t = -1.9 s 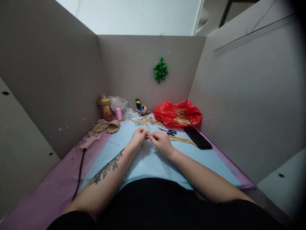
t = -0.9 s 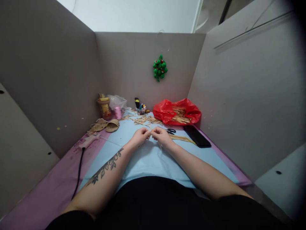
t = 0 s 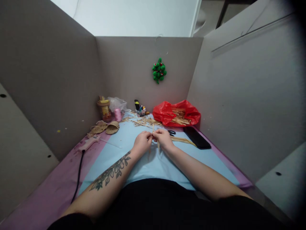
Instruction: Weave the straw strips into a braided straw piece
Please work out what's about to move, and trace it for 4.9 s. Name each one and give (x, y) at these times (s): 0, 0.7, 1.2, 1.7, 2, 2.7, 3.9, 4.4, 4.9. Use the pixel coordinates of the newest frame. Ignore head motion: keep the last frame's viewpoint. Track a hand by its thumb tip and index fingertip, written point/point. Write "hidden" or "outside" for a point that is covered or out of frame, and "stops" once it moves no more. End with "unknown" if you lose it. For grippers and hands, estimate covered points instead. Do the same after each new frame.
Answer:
left hand: (152, 137)/(154, 139) (153, 137)/(153, 139) (154, 135)/(151, 138) (150, 134)/(149, 137) (149, 135)/(148, 137) (149, 133)/(146, 135) (151, 135)/(150, 136) (157, 141)/(158, 141) (152, 136)/(152, 137)

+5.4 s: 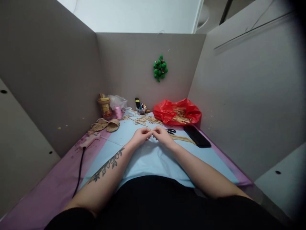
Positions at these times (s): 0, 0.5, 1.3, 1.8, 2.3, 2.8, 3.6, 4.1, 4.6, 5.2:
right hand: (152, 133)/(154, 134) (152, 134)/(152, 134) (148, 137)/(146, 139) (149, 132)/(150, 132) (152, 132)/(154, 134) (155, 132)/(155, 133) (153, 132)/(154, 133) (151, 134)/(152, 135) stops

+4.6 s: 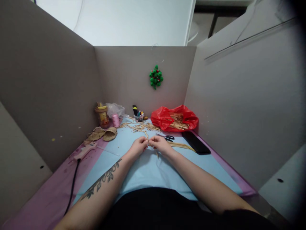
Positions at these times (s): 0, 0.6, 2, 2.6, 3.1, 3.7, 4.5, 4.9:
left hand: (149, 142)/(147, 145) (147, 143)/(146, 145) (146, 141)/(146, 141) (147, 142)/(147, 142) (153, 147)/(155, 148) (151, 142)/(152, 143) (148, 143)/(147, 144) (147, 143)/(146, 144)

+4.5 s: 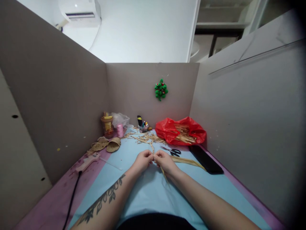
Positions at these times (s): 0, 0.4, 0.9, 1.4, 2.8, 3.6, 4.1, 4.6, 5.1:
bundle of long straw strips: (188, 162) (188, 162) (188, 162) (188, 162) (188, 162) (188, 162) (188, 162) (176, 158) (164, 153)
right hand: (154, 157)/(155, 158) (155, 154)/(156, 156) (155, 155)/(159, 158) (151, 163)/(149, 166) (154, 154)/(159, 157) (153, 155)/(157, 159) (153, 154)/(155, 158) (175, 154)/(174, 154) (161, 153)/(164, 155)

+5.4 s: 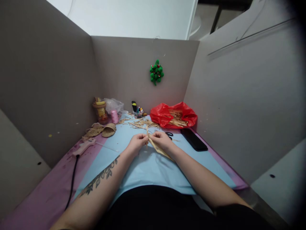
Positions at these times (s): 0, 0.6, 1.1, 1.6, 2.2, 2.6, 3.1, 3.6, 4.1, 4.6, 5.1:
braided straw piece: (147, 137) (148, 138) (149, 137) (148, 137) (147, 136) (144, 135) (141, 133) (140, 134) (141, 133) (146, 136) (149, 137)
bundle of long straw strips: (158, 148) (158, 148) (158, 147) (158, 145) (157, 145) (156, 142) (167, 132) (168, 141) (168, 135) (175, 140) (175, 140)
left hand: (150, 137)/(148, 141) (152, 138)/(149, 141) (151, 138)/(150, 139) (150, 137)/(149, 139) (149, 137)/(148, 140) (146, 135)/(145, 137) (141, 132)/(141, 134) (141, 132)/(140, 133) (142, 131)/(140, 132) (148, 134)/(148, 135) (150, 136)/(150, 137)
right hand: (149, 137)/(152, 141) (150, 137)/(151, 138) (150, 135)/(151, 137) (149, 134)/(151, 136) (152, 134)/(154, 137) (151, 137)/(152, 139) (170, 125)/(172, 127) (161, 136)/(163, 136) (164, 133)/(166, 134) (152, 143)/(154, 144) (150, 138)/(151, 140)

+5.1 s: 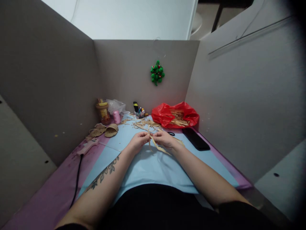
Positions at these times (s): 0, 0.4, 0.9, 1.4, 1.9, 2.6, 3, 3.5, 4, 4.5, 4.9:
single straw strip: hidden hidden (154, 133) (158, 147) (159, 147) (160, 149) (161, 154) (160, 160) (161, 152) (160, 159) (157, 162)
left hand: (151, 135)/(152, 136) (151, 136)/(151, 138) (149, 135)/(147, 138) (151, 137)/(150, 140) (153, 137)/(151, 141) (151, 138)/(149, 138) (151, 136)/(148, 137) (152, 138)/(149, 139) (150, 138)/(148, 140) (152, 140)/(153, 142) (150, 135)/(152, 143)
right hand: (152, 138)/(153, 140) (152, 140)/(153, 141) (155, 134)/(157, 135) (150, 139)/(152, 140) (151, 138)/(153, 140) (150, 139)/(151, 140) (150, 139)/(151, 139) (149, 139)/(153, 140) stops

